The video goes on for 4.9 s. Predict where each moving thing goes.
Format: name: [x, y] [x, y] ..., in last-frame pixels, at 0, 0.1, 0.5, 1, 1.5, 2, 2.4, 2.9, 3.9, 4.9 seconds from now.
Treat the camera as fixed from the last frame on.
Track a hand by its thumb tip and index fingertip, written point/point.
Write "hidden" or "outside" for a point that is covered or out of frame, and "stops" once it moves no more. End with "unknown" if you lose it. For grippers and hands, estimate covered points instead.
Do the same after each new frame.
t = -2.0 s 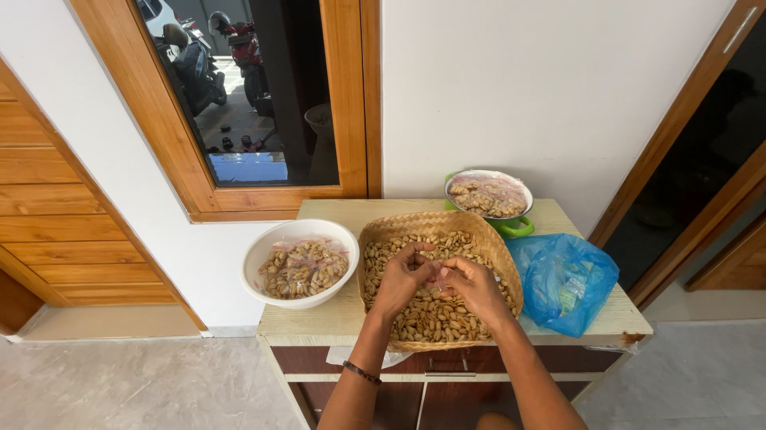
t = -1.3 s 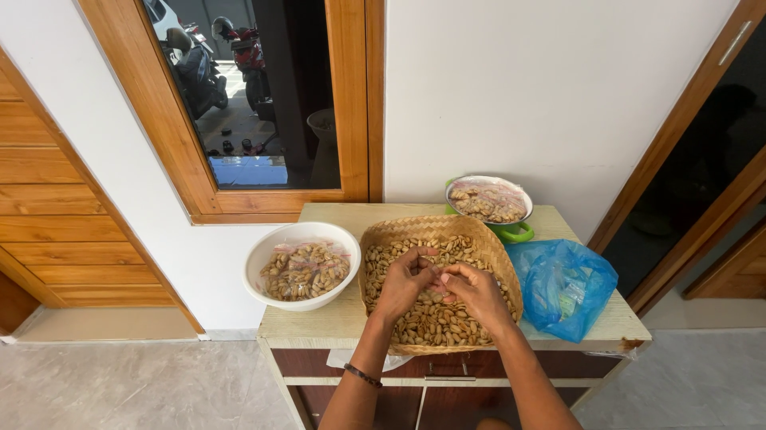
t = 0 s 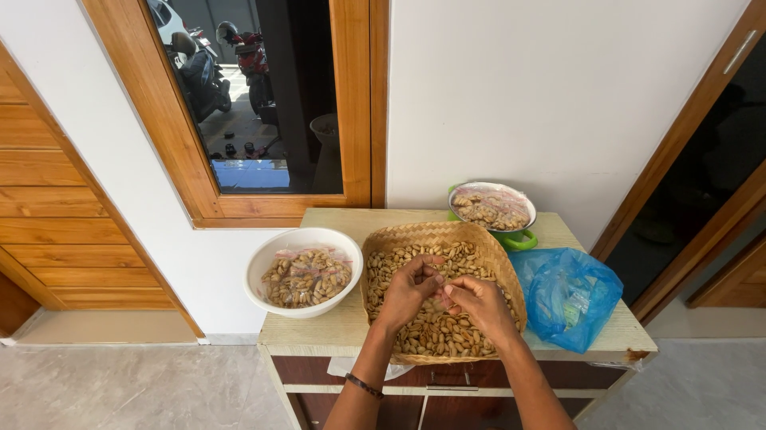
left hand: [438, 278]/[442, 262] [438, 278]/[442, 262] [439, 279]/[442, 263] [439, 282]/[442, 264] [438, 284]/[443, 264] [439, 283]/[443, 263] [440, 285]/[444, 264] [439, 286]/[444, 265] [439, 289]/[443, 272] [460, 297]/[456, 265]
right hand: [447, 288]/[440, 290] [447, 287]/[440, 290] [448, 289]/[441, 292] [449, 288]/[440, 293] [446, 288]/[438, 294] [447, 288]/[439, 295] [445, 291]/[440, 296] [447, 290]/[442, 296] [452, 295]/[443, 294] [466, 290]/[450, 288]

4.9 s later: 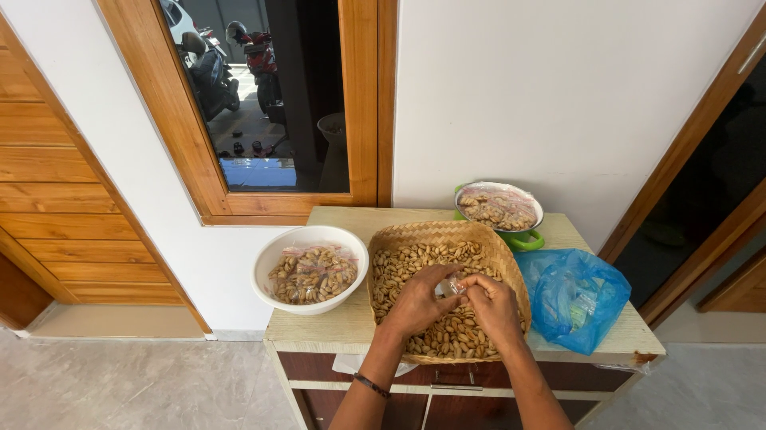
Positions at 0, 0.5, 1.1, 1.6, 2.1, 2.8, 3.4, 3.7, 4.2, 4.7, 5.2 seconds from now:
small clear plastic zip bag: [449, 287] [446, 288] [448, 286] [447, 282] [435, 269] [413, 252] stops
metal spoon: hidden hidden hidden hidden [470, 291] [466, 262] [478, 262] [472, 276] [483, 265] [497, 258] [496, 256]
left hand: [465, 297]/[462, 265] [464, 299]/[461, 267] [464, 296]/[460, 265] [462, 294]/[454, 262] [454, 276]/[436, 245] [428, 255]/[406, 233] [428, 255]/[407, 235] stops
right hand: [472, 290]/[455, 287] [462, 283]/[455, 295] [465, 280]/[461, 293] [473, 274]/[466, 280] [484, 291]/[486, 278] [494, 275]/[492, 273] [504, 273]/[497, 266] [497, 277]/[487, 270] [504, 281]/[497, 266] [516, 279]/[513, 263] [512, 277]/[510, 260]

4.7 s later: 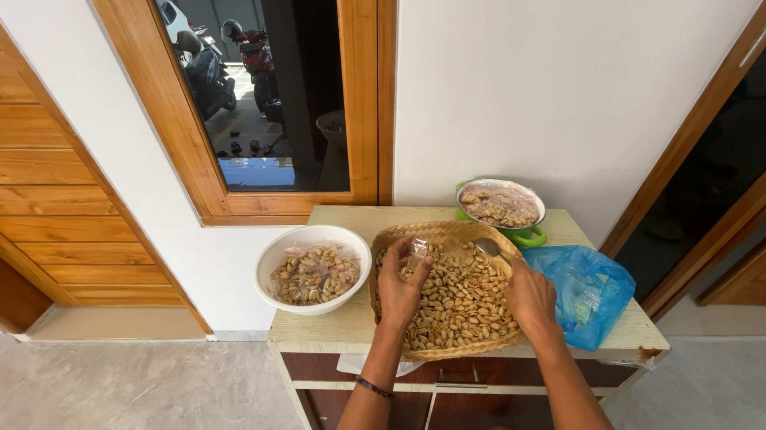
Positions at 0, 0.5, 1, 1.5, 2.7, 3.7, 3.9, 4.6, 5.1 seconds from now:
small clear plastic zip bag: [415, 253] [415, 254] [417, 255] [416, 256] [436, 274] [437, 263] [445, 265] [457, 285] [446, 278]
metal spoon: [498, 256] [496, 254] [492, 253] [475, 266] [486, 252] [483, 281] [473, 310] stops
left hand: [429, 255]/[408, 236] [429, 257]/[410, 238] [430, 258]/[411, 238] [430, 258]/[411, 238] [453, 285]/[439, 250] [449, 274]/[431, 243] [449, 275]/[436, 245] [463, 292]/[460, 274] [448, 277]/[448, 267]
right hand: [517, 276]/[513, 260] [512, 274]/[510, 258] [510, 273]/[505, 257] [502, 270]/[496, 268] [518, 228]/[508, 205] [512, 257]/[500, 240] [505, 270]/[504, 244] [470, 274]/[465, 275] [476, 264]/[475, 266]

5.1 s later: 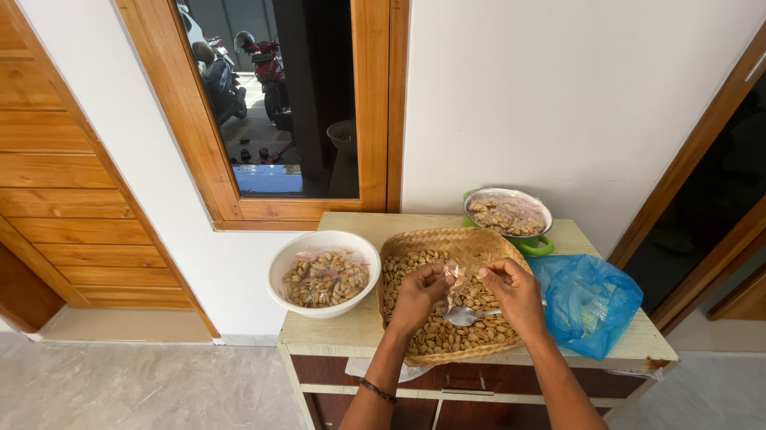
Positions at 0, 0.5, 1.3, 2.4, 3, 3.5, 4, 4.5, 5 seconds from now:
small clear plastic zip bag: [454, 282] [454, 294] [451, 296] [457, 303] [462, 297] stops
left hand: [455, 281]/[455, 271] [452, 277]/[456, 268] [447, 276]/[451, 278] [458, 284]/[457, 287] [464, 286]/[463, 290] [459, 283]/[460, 286] [458, 282]/[459, 285] [463, 286]/[465, 287] [469, 297]/[471, 287]
right hand: [483, 269]/[482, 271] [459, 282]/[456, 273] [460, 290]/[454, 288] [465, 292]/[466, 291] [469, 292]/[468, 294] [471, 292]/[468, 292] [474, 292]/[475, 297] [470, 296]/[467, 295] [475, 293]/[475, 293]

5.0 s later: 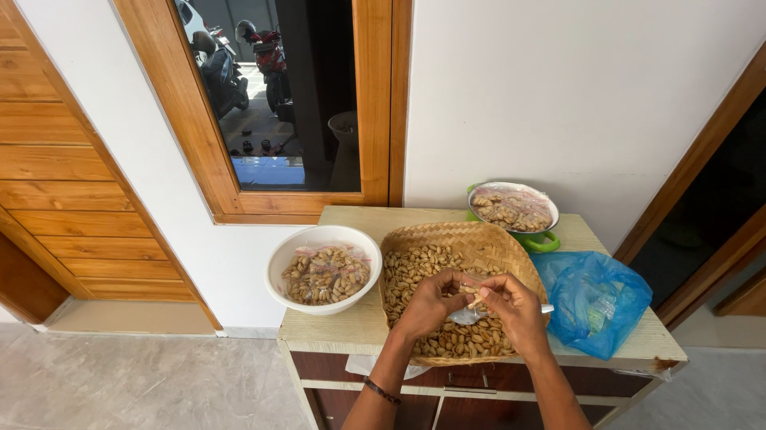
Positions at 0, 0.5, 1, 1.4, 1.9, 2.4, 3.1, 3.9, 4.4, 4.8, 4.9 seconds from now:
small clear plastic zip bag: [470, 294] [471, 293] [470, 302] [470, 304] [470, 306] [460, 271] [346, 259] hidden hidden hidden hidden
left hand: [475, 296]/[476, 286] [477, 297]/[481, 288] [473, 288]/[471, 291] [472, 288]/[471, 295] [472, 289]/[467, 298] [448, 260]/[448, 269] [348, 241]/[341, 228] [369, 264]/[358, 249] [364, 271]/[358, 251] stops
right hand: [481, 292]/[481, 292] [481, 294]/[479, 289] [481, 293]/[477, 294] [479, 296]/[479, 302] [479, 295]/[478, 302] [483, 307]/[486, 306] [478, 314]/[476, 310] [581, 284]/[584, 275] [581, 304]/[573, 279] [568, 301]/[572, 283] [563, 296]/[568, 282]

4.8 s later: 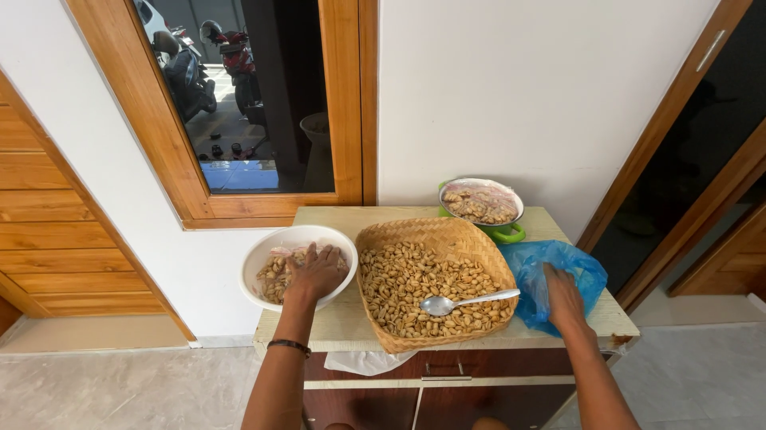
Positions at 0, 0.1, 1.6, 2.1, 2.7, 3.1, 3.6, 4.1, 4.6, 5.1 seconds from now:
small clear plastic zip bag: hidden hidden hidden hidden hidden hidden [583, 279] [577, 310] [594, 310] [445, 261]
left hand: [344, 267]/[337, 250] [344, 267]/[338, 250] [345, 268]/[339, 249] [344, 268]/[340, 249] [346, 267]/[341, 248] [346, 266]/[340, 247] [348, 261]/[340, 246] [346, 261]/[339, 245] [358, 236]/[343, 217] [435, 270]/[432, 234]
right hand: [536, 287]/[539, 271] [531, 282]/[536, 269] [572, 269]/[566, 285] [574, 265]/[568, 277] [592, 305]/[591, 315] [568, 268]/[570, 273] [576, 285]/[586, 290] [589, 306]/[595, 295] [609, 299]/[620, 288] [459, 251]/[459, 227]

